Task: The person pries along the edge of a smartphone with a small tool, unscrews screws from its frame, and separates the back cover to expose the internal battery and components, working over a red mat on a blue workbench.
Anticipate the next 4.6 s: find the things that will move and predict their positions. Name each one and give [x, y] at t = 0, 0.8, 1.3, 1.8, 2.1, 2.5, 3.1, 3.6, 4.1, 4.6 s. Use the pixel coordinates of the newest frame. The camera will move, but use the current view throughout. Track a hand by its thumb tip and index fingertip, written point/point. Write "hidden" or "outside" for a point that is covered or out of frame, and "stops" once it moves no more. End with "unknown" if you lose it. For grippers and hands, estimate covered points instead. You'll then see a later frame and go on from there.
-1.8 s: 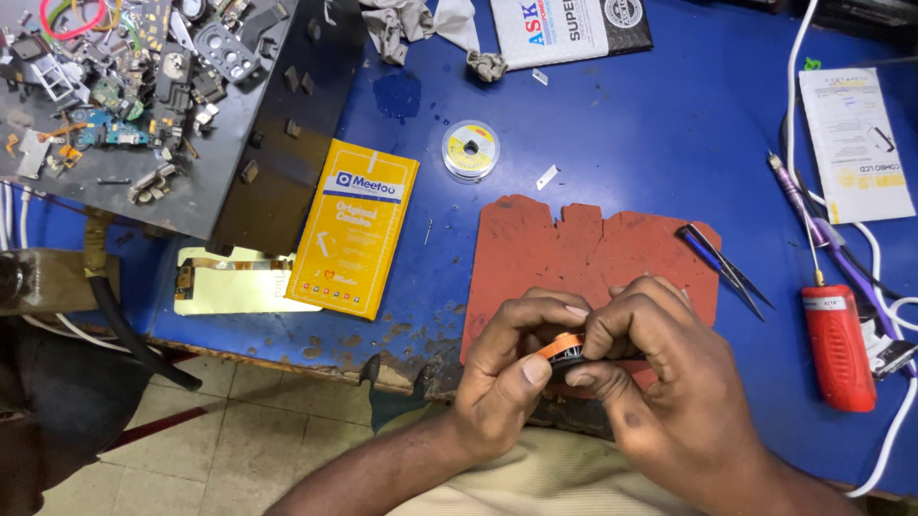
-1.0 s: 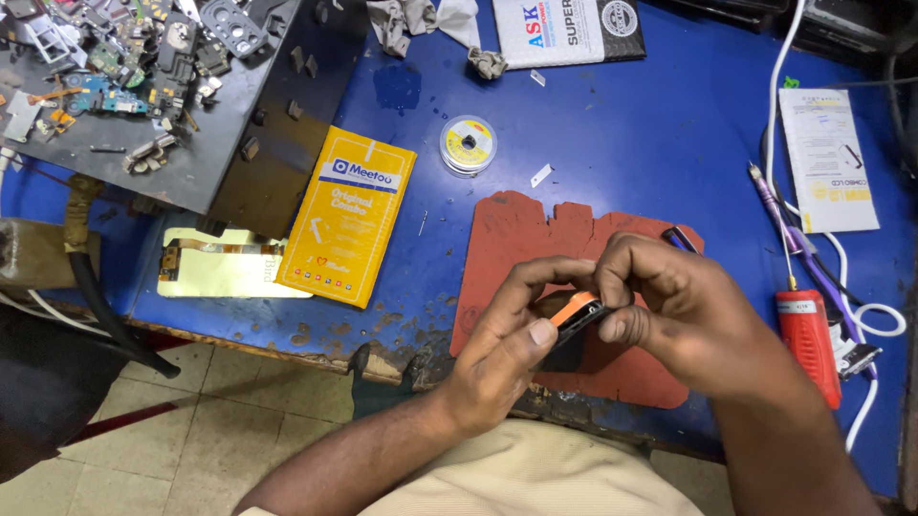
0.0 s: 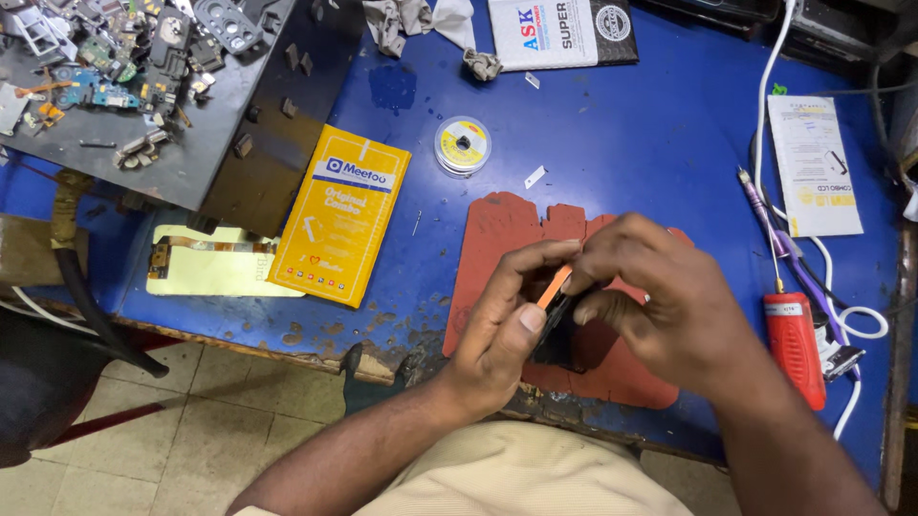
orange-framed smartphone: [555, 310] [550, 299] [567, 303] [555, 298] [546, 292] [546, 329] [533, 344] [547, 335] stops
left hand: [539, 312]/[565, 247] [594, 345]/[549, 215] [587, 341]/[524, 198] [555, 337]/[494, 221] [529, 294]/[490, 213] [518, 353]/[488, 245] [487, 386]/[474, 260] [470, 314]/[478, 260] [463, 302]/[489, 277] [456, 298]/[485, 271]
right hand: [577, 311]/[577, 281] [587, 362]/[580, 265] [605, 288]/[584, 243] [592, 272]/[581, 229] [606, 285]/[593, 246] [596, 330]/[601, 283] [612, 340]/[606, 303] [632, 327]/[626, 295] [640, 327]/[646, 297] [716, 437]/[725, 444]

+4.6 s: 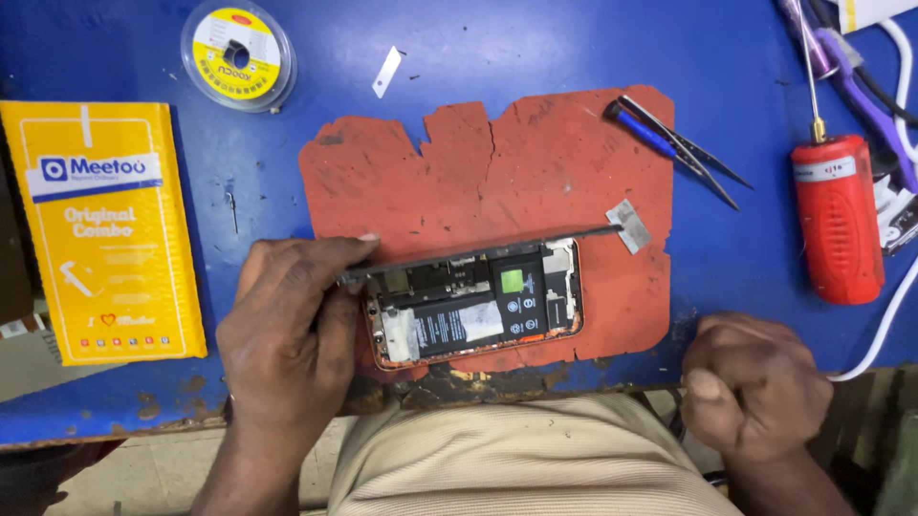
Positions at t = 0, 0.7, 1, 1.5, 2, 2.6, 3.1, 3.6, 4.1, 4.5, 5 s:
left hand: [342, 285]/[360, 244] [349, 268]/[364, 235] [354, 264]/[365, 226] [358, 263]/[366, 226] [358, 264]/[368, 227] [356, 264]/[365, 214] [355, 269]/[364, 219] [352, 275]/[366, 220] stops
right hand: [723, 368]/[736, 367] [717, 297]/[706, 286] [580, 371]/[554, 327] [542, 372]/[508, 317] [555, 334]/[521, 286] [589, 385]/[567, 374] [566, 374]/[598, 389] [560, 393]/[609, 393] [583, 357]/[629, 367] [588, 370]/[626, 385] [565, 379]/[608, 383]

